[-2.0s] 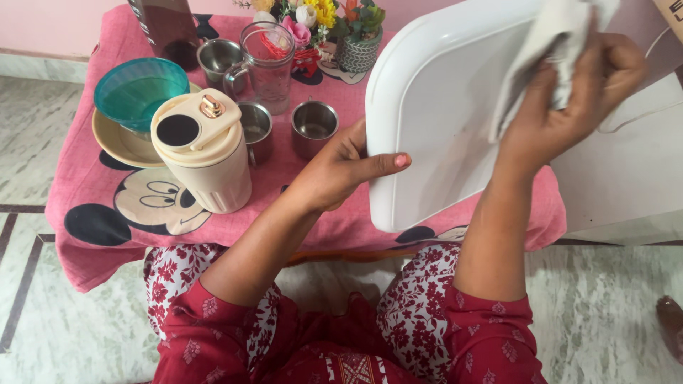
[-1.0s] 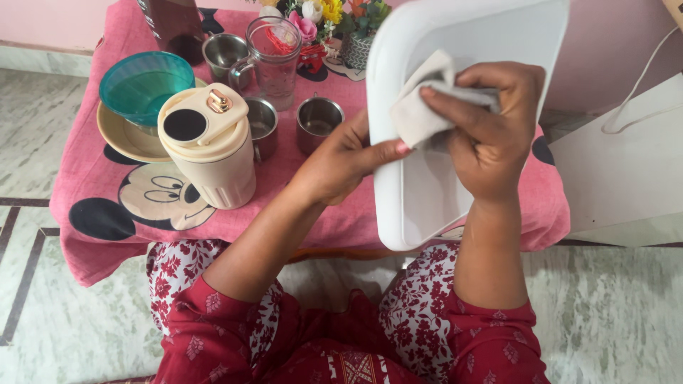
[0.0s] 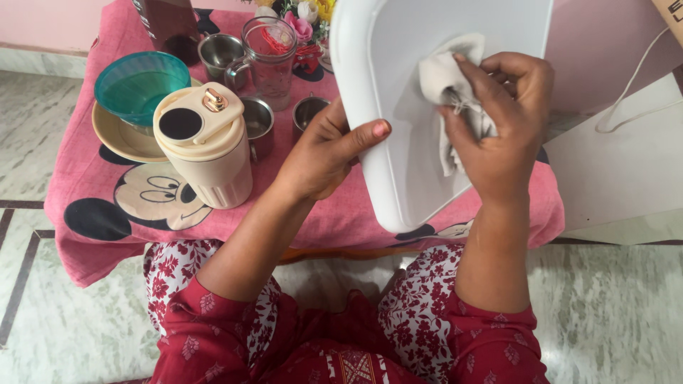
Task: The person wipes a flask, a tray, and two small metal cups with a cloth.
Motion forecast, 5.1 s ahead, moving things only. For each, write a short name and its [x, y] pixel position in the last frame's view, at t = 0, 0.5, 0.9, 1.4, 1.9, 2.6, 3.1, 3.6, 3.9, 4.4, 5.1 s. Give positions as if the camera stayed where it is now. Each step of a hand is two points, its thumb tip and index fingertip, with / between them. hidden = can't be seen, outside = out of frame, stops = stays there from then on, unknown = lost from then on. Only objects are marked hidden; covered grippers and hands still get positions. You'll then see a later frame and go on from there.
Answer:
white tray with blue banana print: [448, 77] [450, 81] [453, 79] [420, 50] [458, 96] [412, 49] [404, 46] [421, 56] [418, 64] [435, 77] [448, 75]
white wiping cloth: [454, 91] [537, 72] [488, 84] [422, 143] [538, 68] [511, 103] [452, 152] [409, 155] [466, 109] [456, 114] [577, 79]
left hand: [379, 124]/[389, 98] [385, 142]/[398, 118] [384, 132]/[399, 111] [339, 90]/[348, 63] [370, 127]/[387, 103] [323, 82]/[332, 50] [325, 75]/[332, 43] [342, 84]/[352, 64] [340, 86]/[353, 65] [358, 98]/[371, 74] [350, 101]/[363, 68]
right hand: [435, 109]/[457, 63] [524, 66]/[558, 52] [479, 85]/[509, 64] [436, 160]/[417, 126] [540, 100]/[540, 58] [508, 104]/[527, 72] [441, 147]/[451, 105] [414, 158]/[407, 121] [453, 116]/[467, 78] [454, 119]/[469, 75] [574, 72]/[594, 42]

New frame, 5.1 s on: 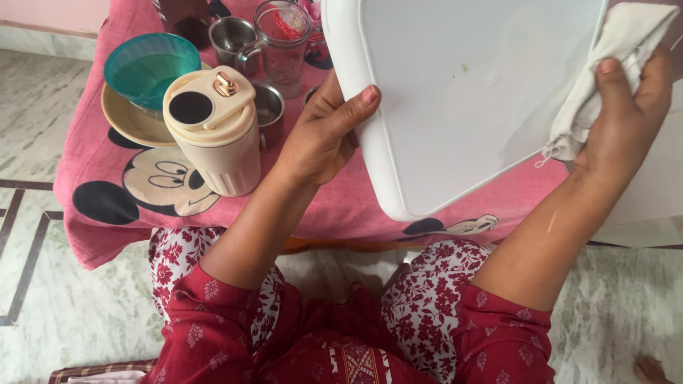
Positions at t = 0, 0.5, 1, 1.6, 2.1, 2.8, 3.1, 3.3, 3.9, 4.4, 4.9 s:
white tray with blue banana print: [470, 66] [516, 69] [536, 171] [470, 94] [487, 112] [490, 114] [495, 111] [494, 114] [477, 96] stops
white wiping cloth: [606, 75] [666, 160] [633, 118] [592, 66] [542, 78] [544, 78] [510, 81] [488, 88] [403, 147] [393, 162] [388, 151]
left hand: [367, 90]/[381, 56] [333, 90]/[361, 49] [376, 86]/[382, 27] [377, 81]/[366, 23] [429, 126]/[423, 54] [433, 134]/[426, 66] [445, 142]/[441, 73] [441, 139]/[442, 71] [393, 88]/[396, 33] [385, 83]/[389, 35] [380, 78]/[386, 30]
right hand: [603, 66]/[627, 35] [646, 80]/[677, 49] [676, 94]/outside [590, 75]/[622, 43] [547, 65]/[569, 51] [552, 78]/[569, 53] [509, 71]/[538, 47] [489, 93]/[507, 63] [415, 156]/[394, 137] [406, 178]/[381, 166] [404, 167]/[384, 138]

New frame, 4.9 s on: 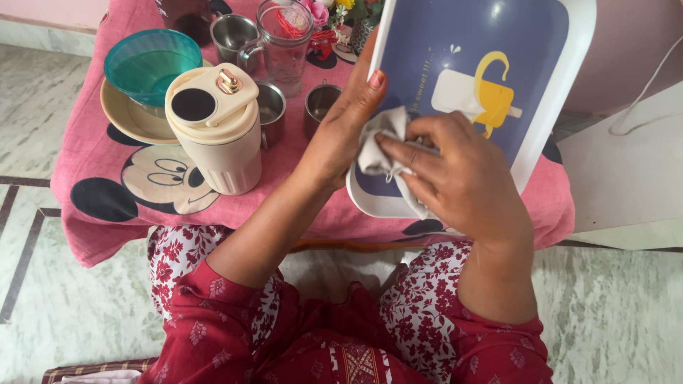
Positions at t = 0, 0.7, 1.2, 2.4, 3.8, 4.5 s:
white tray with blue banana print: [473, 92] [464, 81] [479, 96] [480, 108] [435, 121] [413, 66]
white wiping cloth: [386, 149] [407, 183] [463, 118] [486, 97] [519, 71] [483, 84]
left hand: [379, 77]/[386, 30] [356, 66]/[364, 14] [380, 84]/[385, 35] [412, 113]/[413, 50] [387, 91]/[389, 43] [334, 52]/[319, 4]
right hand: [402, 166]/[383, 137] [431, 191]/[397, 187] [469, 116]/[485, 87] [496, 100]/[515, 78] [529, 86]/[536, 72] [488, 94]/[502, 74]

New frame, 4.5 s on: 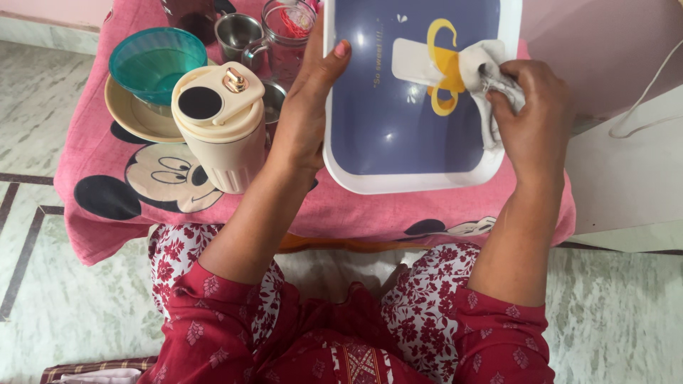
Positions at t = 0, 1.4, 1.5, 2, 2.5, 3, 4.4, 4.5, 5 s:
white tray with blue banana print: [422, 66] [413, 52] [408, 45] [434, 51] [515, 68] [475, 86] stops
white wiping cloth: [489, 85] [420, 157] [448, 145] [551, 100] [589, 126] [545, 120] [420, 92] [411, 96] [392, 91]
small steel cup with handle: [329, 108] [329, 108] [329, 108] [329, 108] [329, 108] [329, 108] [330, 106] [330, 105] [374, 106]
left hand: [345, 51]/[329, 4] [320, 43]/[317, 3] [308, 37]/[319, 5] [340, 51]/[330, 15] [455, 50]/[438, 34] [412, 82]/[408, 69] [330, 123]/[327, 109] [321, 123]/[319, 117] [377, 103]/[376, 94]
right hand: [493, 95]/[507, 76] [455, 173]/[417, 157] [477, 165]/[440, 152] [523, 101]/[560, 81] [570, 124]/[587, 108] [531, 122]/[555, 113] [429, 90]/[426, 74] [425, 94]/[414, 75] [396, 103]/[411, 81]

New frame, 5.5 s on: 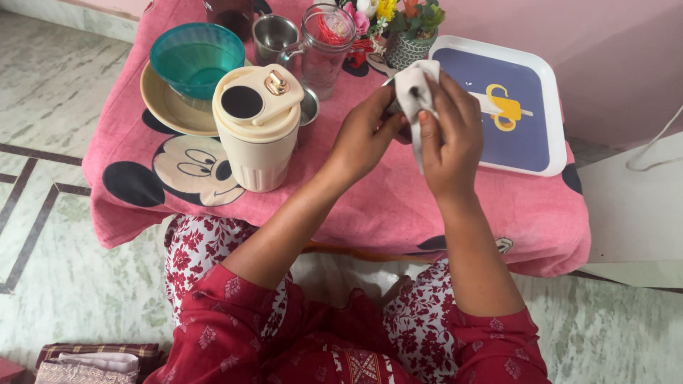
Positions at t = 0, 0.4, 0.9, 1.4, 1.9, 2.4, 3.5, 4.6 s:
white wiping cloth: [416, 98] [432, 103] [432, 108] [434, 108] [450, 111] [450, 114] [467, 105] [484, 100]
small steel cup with handle: [401, 113] [407, 117] [409, 120] [411, 120] [424, 125] [399, 89] [404, 77] [437, 125]
left hand: [402, 117]/[408, 92] [408, 127]/[413, 105] [419, 143]/[419, 127] [413, 142]/[416, 121] [413, 155]/[423, 124] [384, 96]/[393, 74] [397, 104]/[399, 73] [420, 156]/[438, 149]
right hand: [420, 111]/[427, 78] [438, 104]/[446, 77] [436, 111]/[444, 86] [435, 114]/[443, 86] [453, 104]/[460, 81] [458, 111]/[458, 80] [472, 109]/[473, 84] [490, 98]/[493, 79]

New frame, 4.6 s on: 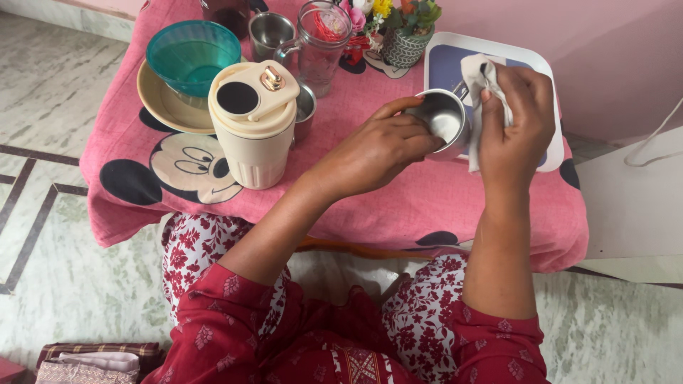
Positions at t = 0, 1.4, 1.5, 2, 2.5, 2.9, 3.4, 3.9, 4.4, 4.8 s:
white wiping cloth: [482, 96] [469, 150] [464, 150] [430, 133] [440, 136] [437, 140] [433, 141] [416, 168] [429, 163] [430, 171]
small steel cup with handle: [435, 122] [430, 97] [428, 95] [403, 76] [405, 89] [406, 88] [406, 91] [398, 116] [405, 121] [399, 131]
left hand: [419, 153]/[437, 145] [401, 99]/[390, 61] [420, 127]/[398, 52] [380, 77]/[381, 46] [390, 82]/[388, 67] [383, 81]/[386, 76] [388, 79]/[385, 70] [384, 102]/[385, 86] [391, 116]/[386, 106] [386, 113]/[374, 97]
right hand: [489, 93]/[492, 74] [455, 101]/[457, 86] [457, 94]/[459, 85] [412, 141]/[423, 88] [419, 126]/[436, 93] [412, 128]/[427, 99] [413, 124]/[427, 96] [401, 154]/[417, 129] [420, 143]/[422, 121] [418, 147]/[416, 124]

